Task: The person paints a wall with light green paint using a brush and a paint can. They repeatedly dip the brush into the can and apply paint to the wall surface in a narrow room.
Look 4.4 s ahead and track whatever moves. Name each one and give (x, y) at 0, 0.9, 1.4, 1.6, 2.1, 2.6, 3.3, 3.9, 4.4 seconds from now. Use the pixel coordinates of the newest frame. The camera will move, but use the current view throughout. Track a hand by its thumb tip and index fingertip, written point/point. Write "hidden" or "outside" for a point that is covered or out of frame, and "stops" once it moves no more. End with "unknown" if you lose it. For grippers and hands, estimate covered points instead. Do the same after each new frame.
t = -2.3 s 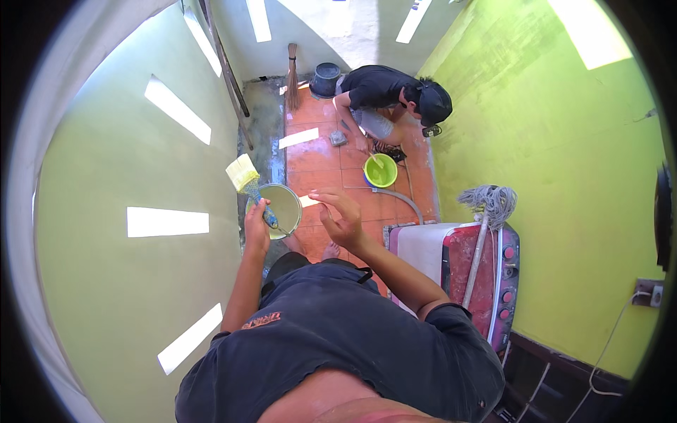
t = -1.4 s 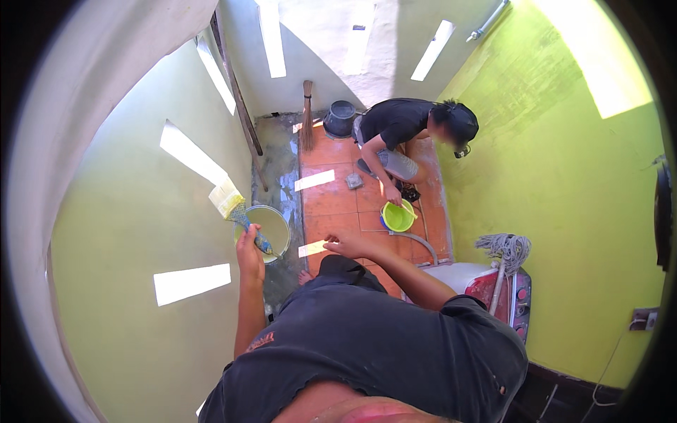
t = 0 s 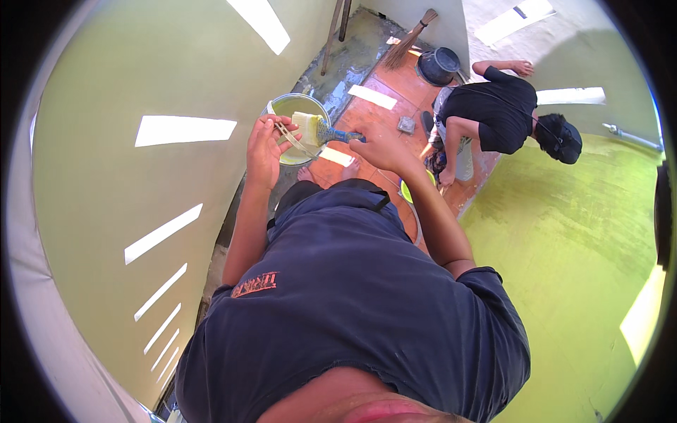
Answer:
blue-handled paintbrush: (326, 133) (317, 139) (310, 136) (319, 127) hidden hidden (337, 123) (329, 122) (364, 127)
paint can with white handle: (295, 129) (297, 135) (288, 147) (285, 153) (275, 161) (275, 159) (285, 157) stops
left hand: (267, 122)/(278, 120) (277, 116)/(293, 114) (270, 122)/(291, 119) (264, 117)/(289, 118) (254, 117)/(289, 118) (254, 117)/(288, 118) (263, 115)/(292, 117) (262, 113)/(292, 116) (259, 103)/(295, 113)
right hand: (351, 142)/(351, 135) (307, 139)/(315, 136) (308, 144)/(316, 135) (310, 136)/(318, 126) (316, 124)/(319, 115) (308, 124)/(313, 112) (325, 121)/(331, 119) (321, 121)/(327, 116) (391, 124)/(390, 121)

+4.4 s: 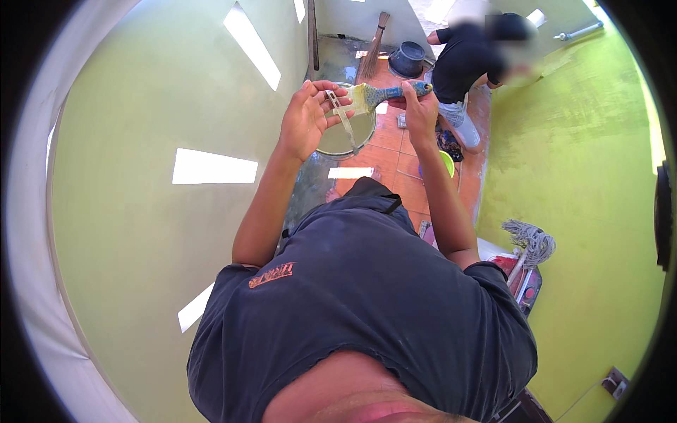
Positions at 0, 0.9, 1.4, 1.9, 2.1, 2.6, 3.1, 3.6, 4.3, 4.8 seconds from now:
blue-handled paintbrush: (385, 95) (338, 105) (341, 100) (344, 95) (353, 109) (352, 113) (359, 115) (355, 111) (299, 147) (294, 146)
paint can with white handle: (341, 121) (335, 117) (341, 110) (332, 118) (335, 127) (341, 128) (335, 131) (325, 157) (305, 179) (305, 180)
left hand: (306, 81)/(335, 86) (292, 109)/(316, 104) (288, 105)/(317, 91) (302, 114)/(320, 109) (309, 120)/(325, 118) (313, 125)/(330, 123) (305, 134)/(321, 133) (307, 164)/(306, 168) (297, 190)/(294, 188) (295, 191)/(293, 191)
right hand: (405, 83)/(402, 84) (339, 112)/(338, 107) (327, 109)/(321, 108) (345, 80)/(346, 82) (356, 98)/(358, 97) (354, 104)/(355, 103) (374, 97)/(371, 101) (375, 108)/(370, 109) (304, 146)/(304, 146) (302, 146)/(301, 145)

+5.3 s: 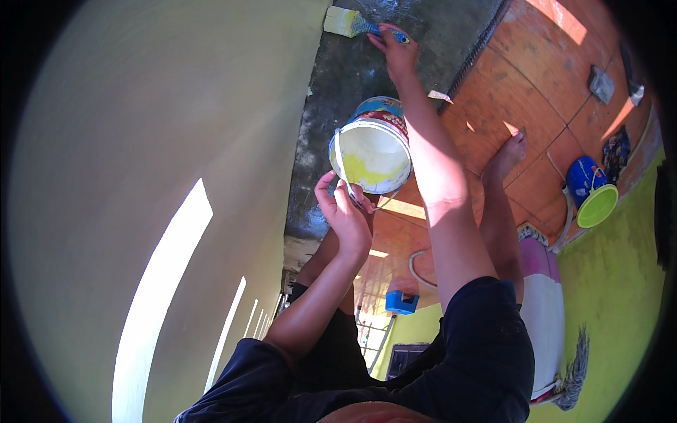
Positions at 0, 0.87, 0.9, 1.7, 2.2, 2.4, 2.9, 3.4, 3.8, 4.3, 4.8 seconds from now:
blue-handled paintbrush: (364, 26) (360, 27) (355, 25) (348, 28) (297, 65) (361, 45) (342, 46) (347, 58) (331, 45) (316, 79) (152, 313)
paint can with white handle: (371, 148) (374, 151) (374, 151) (374, 147) (383, 141) (373, 149) (364, 149) (374, 151) (369, 148) (382, 144) (385, 144)
left hand: (340, 182)/(335, 174) (346, 180)/(340, 175) (346, 180)/(341, 175) (349, 172)/(344, 168) (347, 169)/(341, 166) (344, 174)/(339, 172) (338, 174)/(337, 172) (343, 174)/(340, 173) (349, 174)/(344, 172) (355, 170)/(348, 168) (356, 167)/(357, 166)
right hand: (382, 29)/(380, 25) (378, 24)/(375, 22) (377, 23)/(373, 21) (369, 25)/(364, 23) (343, 73)/(334, 64) (378, 45)/(375, 41) (354, 45)/(350, 42) (368, 59)/(364, 55) (349, 47)/(344, 43) (350, 83)/(342, 77) (246, 325)/(229, 307)

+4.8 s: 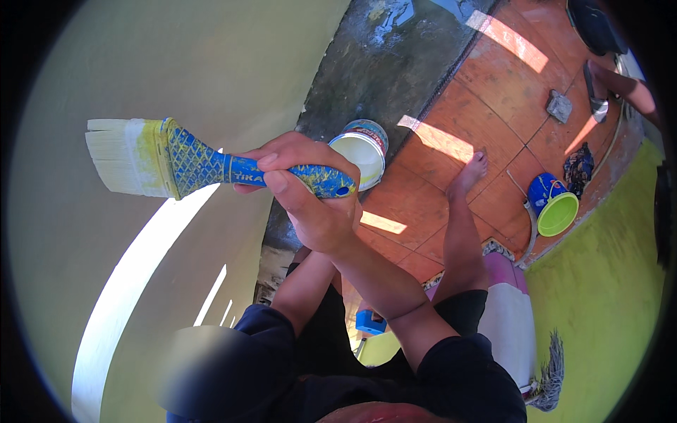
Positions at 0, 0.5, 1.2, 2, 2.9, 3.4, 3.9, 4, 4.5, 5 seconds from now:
blue-handled paintbrush: (212, 165) (335, 58) (358, 55) (343, 41) (362, 64) (275, 60) (408, 68) (435, 89) (538, 292) hidden
paint can with white handle: (359, 154) (356, 159) (359, 155) (361, 151) (363, 149) (384, 147) (366, 147) (365, 150) (362, 289) hidden
left hand: (334, 171)/(335, 171) (337, 172)/(333, 174) (339, 169)/(335, 171) (340, 166)/(338, 168) (340, 164)/(338, 166) (341, 164)/(338, 163) (343, 164)/(338, 161) (346, 167)/(340, 164) (319, 301)/(313, 283) unknown
right hand: (266, 182)/(263, 165) (353, 57)/(350, 55) (371, 58)/(370, 55) (366, 46)/(364, 43) (376, 62)/(374, 59) (339, 66)/(330, 56) (431, 74)/(428, 70) (463, 98)/(458, 93) (575, 315)/(570, 296) unknown

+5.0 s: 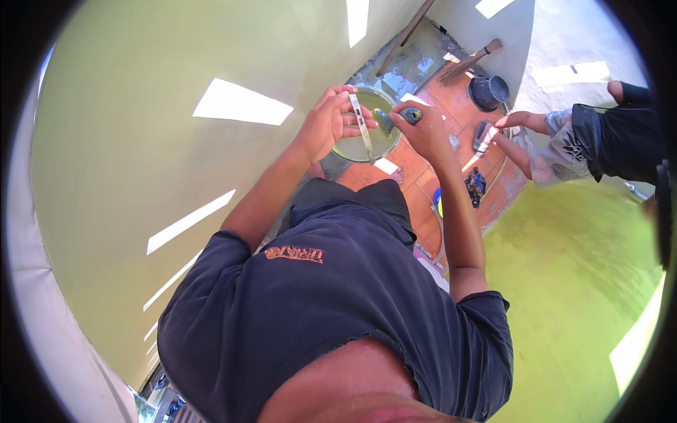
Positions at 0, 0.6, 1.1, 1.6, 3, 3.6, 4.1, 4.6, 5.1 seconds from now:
blue-handled paintbrush: (394, 119) (408, 112) (422, 104) (419, 123) (389, 101) (349, 100) (348, 96) (349, 96) (350, 87)
paint can with white handle: (364, 125) (341, 112) (371, 126) (398, 132) (360, 122) (337, 142) (342, 133) stops
left hand: (344, 93)/(358, 93) (328, 52)/(356, 52) (359, 68)/(381, 68) (400, 86)/(409, 87) (353, 130)/(351, 127) (326, 145)/(327, 144) (329, 143)/(328, 140) stops
right hand: (394, 117)/(395, 113) (354, 94)/(354, 86) (409, 101)/(411, 96) (412, 123)/(415, 114) (399, 108)/(399, 107) (353, 104)/(354, 103) (354, 101)/(355, 99) (353, 98)/(354, 96) (360, 93)/(360, 92)

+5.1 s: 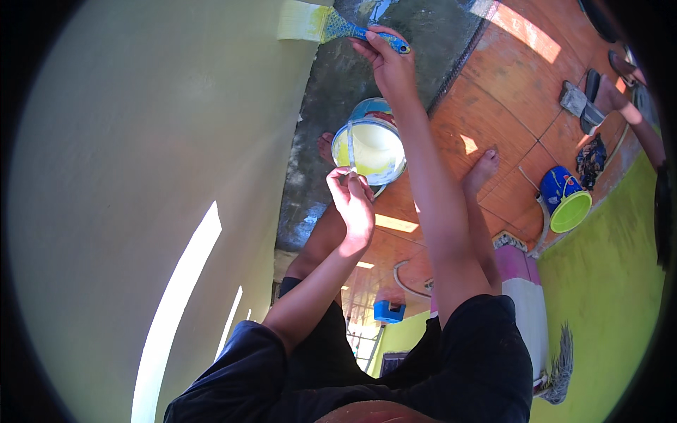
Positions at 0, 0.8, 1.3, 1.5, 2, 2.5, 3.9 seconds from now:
blue-handled paintbrush: (340, 27) (286, 81) (315, 33) (224, 99) (329, 11) (340, 3) (350, 13)
paint can with white handle: (369, 144) (361, 151) (366, 150) (345, 160) (367, 145) (372, 149) (366, 136)
left hand: (353, 175)/(348, 171) (353, 169)/(348, 166) (357, 171)/(350, 167) (359, 169)/(351, 164) (360, 169)/(352, 164) (361, 168)/(355, 162) (358, 160)/(352, 156)
right hand: (372, 34)/(371, 28) (353, 83)/(346, 72) (347, 38)/(343, 29) (333, 85)/(320, 74) (354, 9)/(352, 5) (371, 6)/(371, 1) (361, 13)/(362, 11)

